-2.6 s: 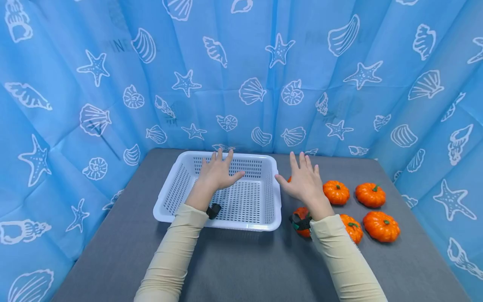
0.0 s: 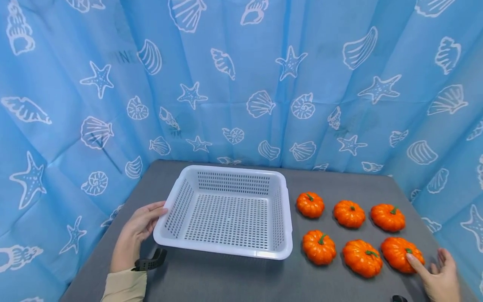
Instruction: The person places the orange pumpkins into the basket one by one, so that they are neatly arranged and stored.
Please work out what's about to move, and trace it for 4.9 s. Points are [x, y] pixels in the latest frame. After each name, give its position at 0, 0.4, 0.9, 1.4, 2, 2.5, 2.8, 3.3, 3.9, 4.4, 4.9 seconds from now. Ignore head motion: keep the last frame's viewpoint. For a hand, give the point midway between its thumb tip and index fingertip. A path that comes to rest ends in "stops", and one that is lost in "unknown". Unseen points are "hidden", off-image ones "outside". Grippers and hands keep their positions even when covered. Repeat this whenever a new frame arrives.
small orange pumpkin: [402, 254] [402, 254] [402, 254] [402, 254] [403, 255] [407, 253] [412, 249] [400, 237] [374, 220] [323, 198] [283, 182]
right hand: [434, 252] [426, 250] [418, 250] [417, 251] [417, 252] [421, 249] [425, 244] [411, 228] [382, 214] [332, 193] [289, 177]

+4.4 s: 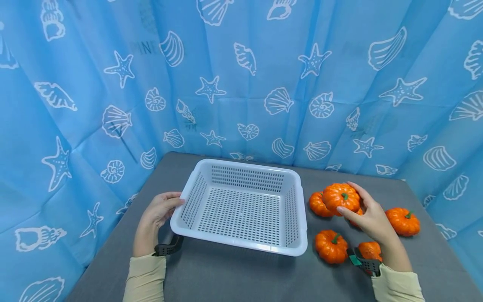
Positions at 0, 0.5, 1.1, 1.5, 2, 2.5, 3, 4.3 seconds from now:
small orange pumpkin: [341, 199] [302, 180] [257, 169] [228, 174] [214, 183] [211, 189] [213, 191] [215, 191]
right hand: [349, 194] [306, 176] [260, 164] [231, 169] [216, 181] [214, 186] [215, 187] [228, 176]

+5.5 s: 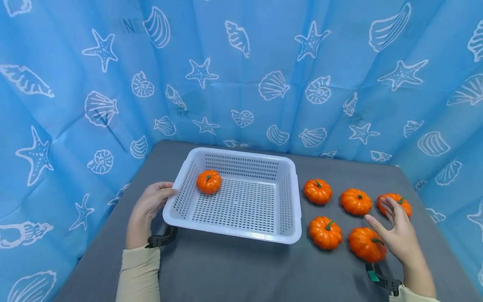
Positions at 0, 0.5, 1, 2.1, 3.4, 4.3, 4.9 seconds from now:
small orange pumpkin: [367, 244] [367, 244] [367, 244] [368, 245] [364, 217] [298, 161] [254, 159]
right hand: [382, 205] [391, 239] [382, 240] [374, 240] [370, 214] [301, 160] [257, 160]

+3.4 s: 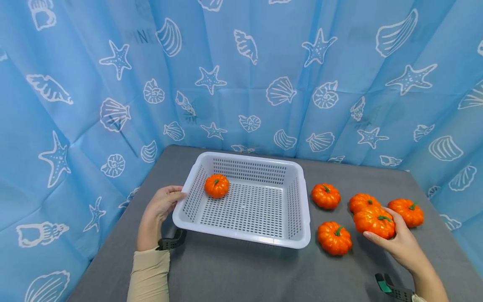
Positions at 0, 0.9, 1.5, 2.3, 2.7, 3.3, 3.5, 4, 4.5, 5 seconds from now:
small orange pumpkin: [374, 222] [306, 165] [262, 163] [242, 180] [242, 184] [241, 186] stops
right hand: [381, 219] [309, 163] [265, 164] [243, 182] [244, 185] [244, 186] [244, 187] [245, 188] [247, 189] [252, 187]

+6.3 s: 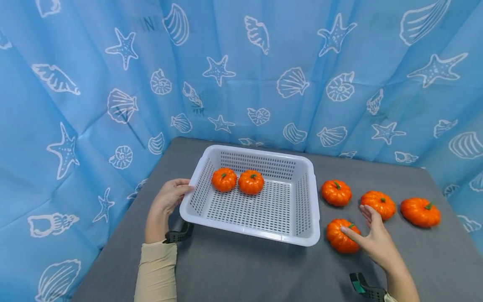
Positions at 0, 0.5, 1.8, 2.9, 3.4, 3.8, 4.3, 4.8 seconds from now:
small orange pumpkin: [343, 236] [343, 236] [345, 236] [349, 230] [349, 207] [311, 179] [279, 174] [277, 184]
right hand: [358, 215] [354, 229] [350, 233] [356, 227] [355, 203] [315, 177] [282, 178] [280, 188]

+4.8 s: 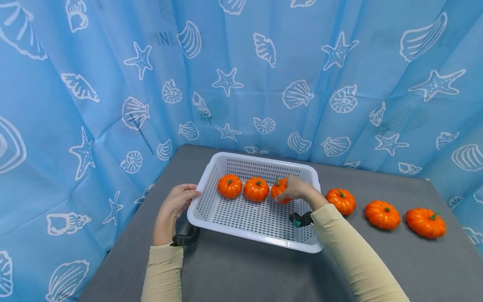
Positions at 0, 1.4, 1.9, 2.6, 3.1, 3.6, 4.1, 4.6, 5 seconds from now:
right hand: [285, 195] [288, 194] [292, 194] [294, 191] [308, 178] [348, 179] [424, 204] [453, 230] [441, 223]

